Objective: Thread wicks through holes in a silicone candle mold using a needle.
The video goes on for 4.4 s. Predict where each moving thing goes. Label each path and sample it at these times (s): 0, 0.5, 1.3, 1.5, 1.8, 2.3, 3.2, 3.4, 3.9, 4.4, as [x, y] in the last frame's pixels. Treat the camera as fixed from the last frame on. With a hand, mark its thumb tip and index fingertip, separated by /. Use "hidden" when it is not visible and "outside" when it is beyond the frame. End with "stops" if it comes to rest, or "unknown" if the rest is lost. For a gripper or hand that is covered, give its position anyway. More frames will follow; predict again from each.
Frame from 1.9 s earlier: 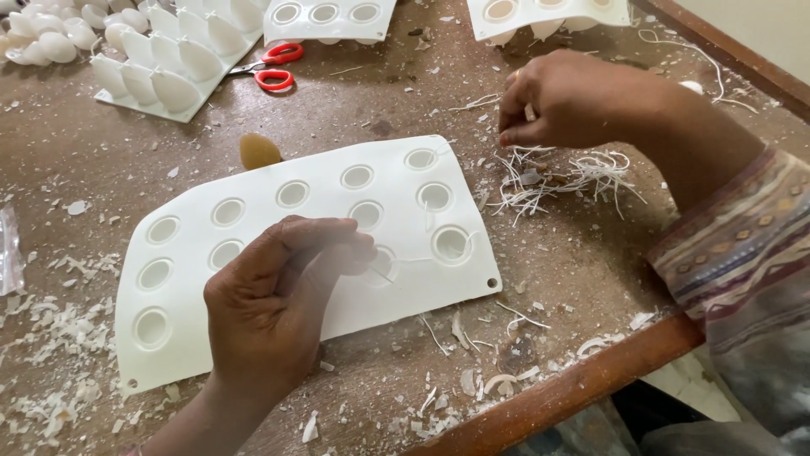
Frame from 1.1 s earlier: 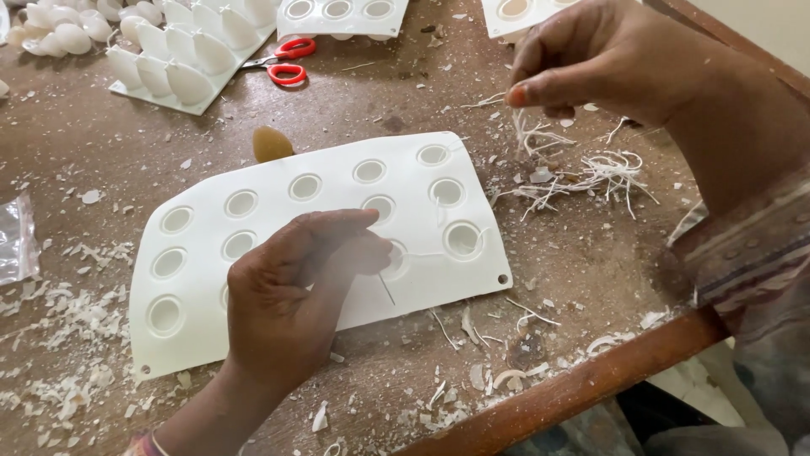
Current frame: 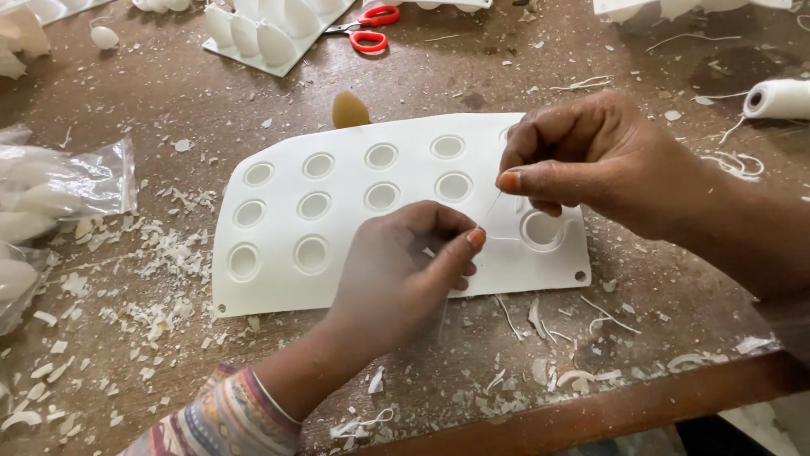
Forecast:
long metal needle: [445, 304] [429, 304] [461, 257] [462, 256] [463, 257] [465, 258] [464, 258] [465, 258] [460, 255] [452, 268]
short white wick: [491, 208] [468, 223] [479, 209] [477, 212] [476, 213] [473, 214] stops
left hand: [479, 239]/[473, 237] [465, 235]/[453, 228] [470, 234]/[450, 198] [469, 235]/[450, 200] [470, 238]/[451, 201] [471, 241]/[454, 202] [474, 243]/[455, 203] [473, 244]/[455, 204] [470, 234]/[456, 206] [464, 231]/[465, 224]
right hand: [518, 188]/[512, 190] [480, 241]/[459, 218] [494, 216]/[500, 211] [490, 223]/[494, 216] [486, 225]/[493, 216] [485, 227]/[492, 218] [480, 226]/[488, 215] [480, 229]/[485, 219] [481, 226]/[484, 217] [478, 235]/[474, 216]

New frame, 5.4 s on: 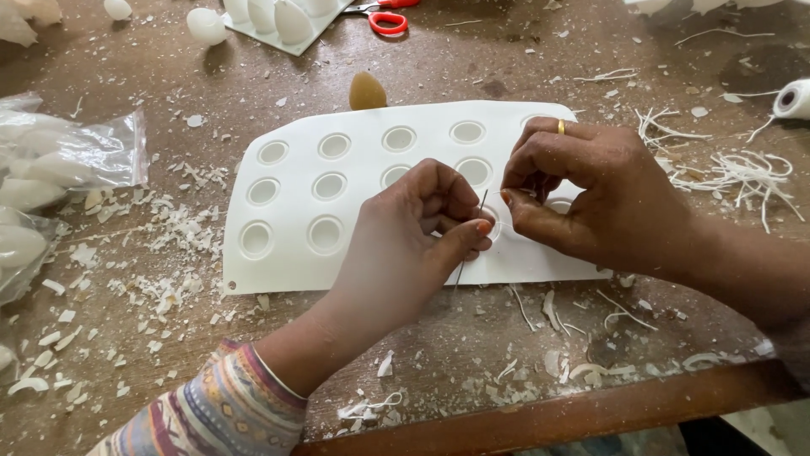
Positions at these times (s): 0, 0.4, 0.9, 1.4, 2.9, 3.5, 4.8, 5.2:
long metal needle: [471, 238] [474, 240] [474, 242] [475, 241] hidden [454, 269] [467, 237] [467, 237]
short white wick: [501, 191] [498, 194] [498, 197] [497, 196] [484, 198] [485, 204] [517, 181] [504, 186]
left hand: [489, 224]/[471, 208] [492, 229]/[473, 210] [493, 230]/[473, 212] [496, 232]/[475, 211] [481, 206]/[476, 220] [478, 211]/[478, 211] [482, 218]/[463, 206] [480, 222]/[462, 204]
right hand: [504, 202]/[516, 194] [503, 203]/[517, 198] [504, 203]/[516, 199] [504, 205]/[516, 197] [500, 218]/[478, 196] [498, 216]/[499, 201] [501, 192]/[512, 176] [498, 197]/[509, 180]

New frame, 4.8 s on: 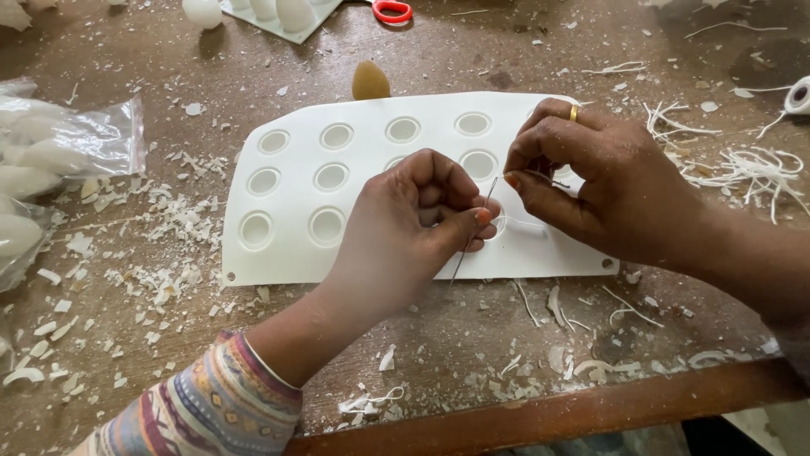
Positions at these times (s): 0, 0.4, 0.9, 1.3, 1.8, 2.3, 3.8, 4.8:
white silicone candle mold: [411, 187] [411, 187] [411, 187] [411, 187] [411, 187] [411, 187] [410, 220] [413, 222]
long metal needle: [473, 231] [473, 231] [476, 231] [476, 229] [484, 214] [492, 210] [576, 126] [490, 201]
short white wick: [525, 175] [512, 180] [509, 180] [507, 185] [519, 208] [517, 208] [660, 63] hidden
left hand: [489, 211]/[470, 199] [487, 215]/[469, 197] [486, 217]/[470, 198] [486, 213]/[468, 196] [499, 223]/[485, 207] [494, 218]/[483, 202] [448, 197]/[428, 160] [455, 204]/[443, 169]
right hand: [509, 185]/[521, 169] [505, 190]/[517, 173] [504, 193]/[516, 177] [504, 196]/[499, 172] [523, 203]/[511, 204] [535, 188]/[531, 180] [632, 74]/[632, 79] [530, 188]/[547, 184]

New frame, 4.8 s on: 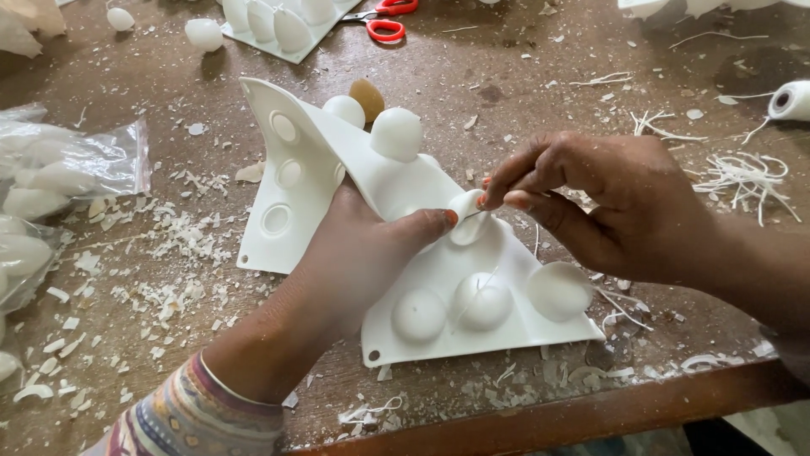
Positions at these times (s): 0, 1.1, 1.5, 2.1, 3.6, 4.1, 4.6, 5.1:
white silicone candle mold: [408, 234] [397, 212] [477, 157] [458, 195] [443, 205] [439, 204] [434, 198] [434, 198]
long metal needle: [478, 213] [500, 165] [488, 184] [451, 191] [504, 161] [526, 139] [521, 182] [507, 191]
left hand: [446, 217]/[435, 184] [396, 148]/[437, 142] [409, 251]/[459, 117] [459, 197]/[457, 185] [499, 236]/[502, 184] [497, 237]/[513, 197] [494, 222]/[481, 182] [476, 218]/[506, 186]
right hand: [515, 199]/[532, 195] [523, 158]/[520, 168] [529, 147]/[519, 153] [531, 159]/[518, 151] [507, 133]/[518, 132] [530, 89]/[545, 92] [525, 112]/[527, 118] [528, 118]/[521, 124]

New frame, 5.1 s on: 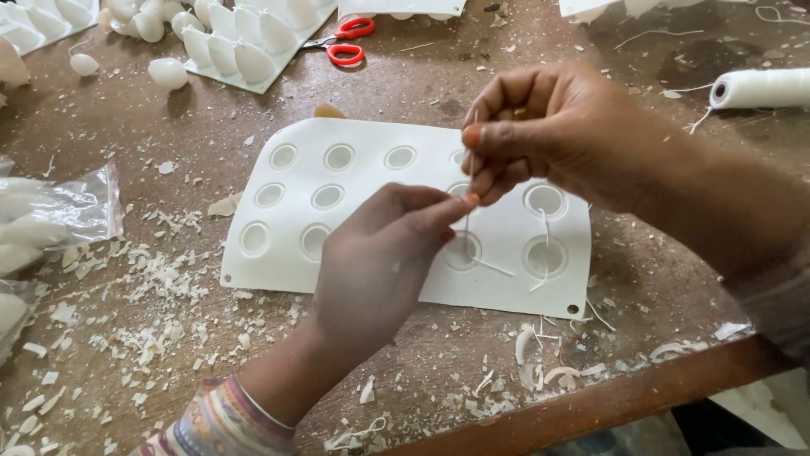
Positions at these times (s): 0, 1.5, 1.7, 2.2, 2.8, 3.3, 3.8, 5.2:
long metal needle: [468, 203] [421, 236] [421, 238] [426, 241] [408, 242] [412, 243] [412, 239] [424, 254]
short white wick: hidden [584, 80] [561, 96] [455, 218] [445, 213] [442, 211] [603, 40] [454, 221]
left hand: [441, 231]/[465, 199] [412, 231]/[433, 198] [414, 235]/[436, 207] [444, 234]/[445, 213] [428, 223]/[430, 220] [428, 221]/[432, 217] [413, 231]/[426, 212] [441, 225]/[440, 225]
right hand: [481, 131]/[477, 137] [599, 86]/[606, 94] [581, 110]/[589, 108] [484, 229]/[473, 224] [570, 121]/[563, 94] [463, 219]/[449, 214] [632, 44]/[622, 38] [464, 229]/[462, 219]

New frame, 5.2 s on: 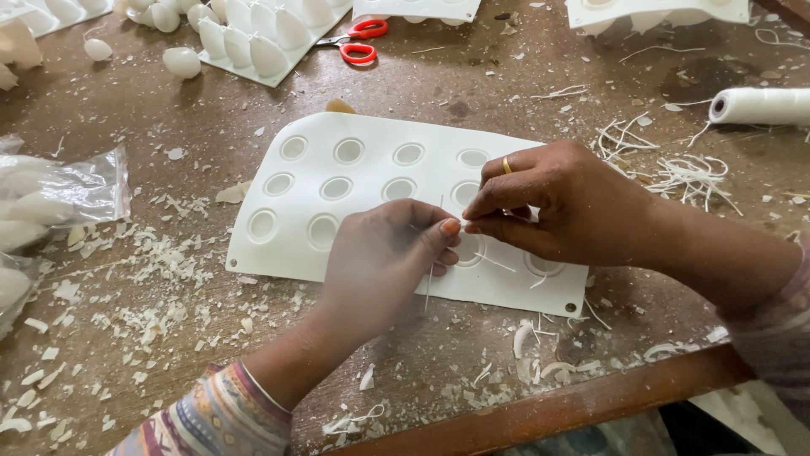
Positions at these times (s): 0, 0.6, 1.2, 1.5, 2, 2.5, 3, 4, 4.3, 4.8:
long metal needle: [433, 255] [404, 231] [426, 226] [434, 232] [434, 231] [436, 231] [438, 230] [439, 230] [419, 222] hidden
short white wick: [463, 224] [415, 190] [453, 167] [440, 174] [438, 179] [447, 181] [440, 181] [439, 180] [429, 189] [428, 198]
left hand: [451, 228]/[449, 227] [412, 194]/[422, 200] [417, 209]/[401, 160] [429, 218]/[432, 196] [435, 219]/[434, 203] [435, 222]/[436, 206] [439, 221]/[438, 205] [440, 220]/[440, 206] [414, 206]/[423, 190] [417, 200]/[426, 204]
right hand: [473, 233]/[472, 223] [431, 209]/[412, 193] [454, 170]/[455, 167] [451, 181]/[456, 176] [446, 186]/[456, 180] [445, 187]/[456, 179] [446, 193]/[456, 182] [445, 187]/[452, 179] [445, 193]/[444, 184] [441, 211]/[425, 192]

